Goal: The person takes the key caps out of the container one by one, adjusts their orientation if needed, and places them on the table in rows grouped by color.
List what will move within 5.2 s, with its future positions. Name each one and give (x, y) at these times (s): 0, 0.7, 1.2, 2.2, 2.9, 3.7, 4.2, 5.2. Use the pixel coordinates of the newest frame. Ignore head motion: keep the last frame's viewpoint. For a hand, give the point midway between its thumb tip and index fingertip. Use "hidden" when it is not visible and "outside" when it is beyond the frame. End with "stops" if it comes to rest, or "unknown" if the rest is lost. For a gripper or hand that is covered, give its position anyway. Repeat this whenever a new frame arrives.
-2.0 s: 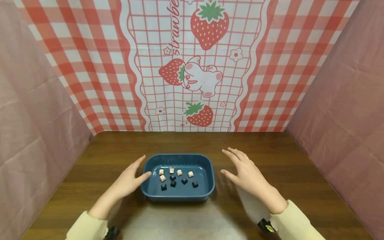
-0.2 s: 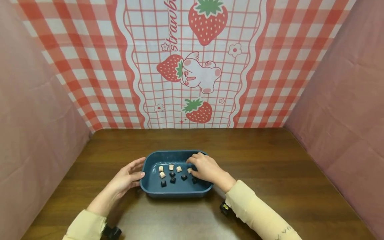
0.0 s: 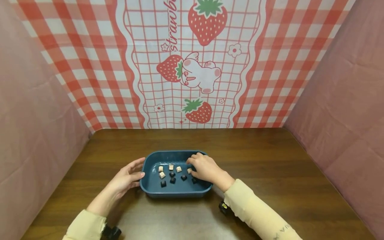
white key cap: (190, 170) (189, 171) (189, 170) (205, 148) (215, 148) (217, 152) stops
right hand: (191, 167) (192, 169) (193, 168) (209, 147) (219, 148) (222, 151) (221, 148) (203, 163)

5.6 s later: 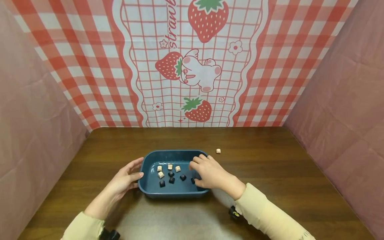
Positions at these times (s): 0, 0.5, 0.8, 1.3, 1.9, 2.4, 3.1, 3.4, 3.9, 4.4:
black key cap: (193, 180) (193, 180) (193, 179) (194, 173) (203, 158) (194, 170) hidden hidden hidden hidden
right hand: (196, 175) (196, 178) (197, 179) (197, 173) (206, 160) (199, 170) (185, 168) (182, 167) (182, 168) (185, 164)

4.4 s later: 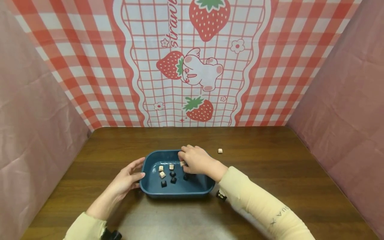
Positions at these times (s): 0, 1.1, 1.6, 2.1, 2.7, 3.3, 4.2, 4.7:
white key cap: (182, 164) (212, 146) (222, 148) (227, 152) (228, 151) (228, 151) hidden hidden
right hand: (187, 164) (216, 146) (227, 149) (232, 152) (232, 151) (231, 149) (211, 143) (195, 148)

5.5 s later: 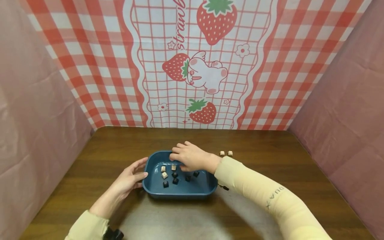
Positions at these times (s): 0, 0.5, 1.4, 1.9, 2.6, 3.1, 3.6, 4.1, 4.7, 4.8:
white key cap: (173, 168) (173, 168) (177, 167) (180, 167) (191, 157) (201, 150) (216, 146) (229, 145) (238, 149) (237, 150)
right hand: (179, 163) (177, 166) (177, 168) (182, 165) (194, 156) (205, 150) (220, 145) (233, 145) (241, 150) (241, 151)

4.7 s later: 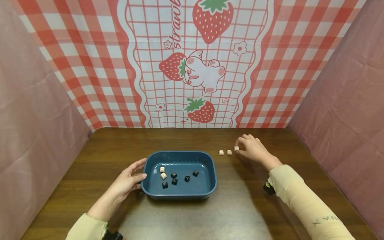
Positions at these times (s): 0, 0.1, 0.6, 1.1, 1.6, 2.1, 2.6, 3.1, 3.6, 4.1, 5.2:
right hand: (240, 149) (240, 150) (241, 153) (240, 153) (240, 153) (239, 148) (227, 148) (210, 152) (188, 161) (173, 168) (168, 176)

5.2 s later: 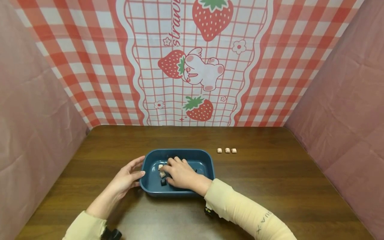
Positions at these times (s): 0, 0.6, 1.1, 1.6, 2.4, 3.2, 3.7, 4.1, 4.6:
white key cap: (163, 174) (165, 177) (167, 176) (175, 171) (188, 161) (210, 147) (226, 144) (236, 143) (241, 145)
right hand: (167, 174) (170, 177) (172, 175) (179, 170) (192, 161) (215, 147) (231, 145) (240, 143) (245, 145)

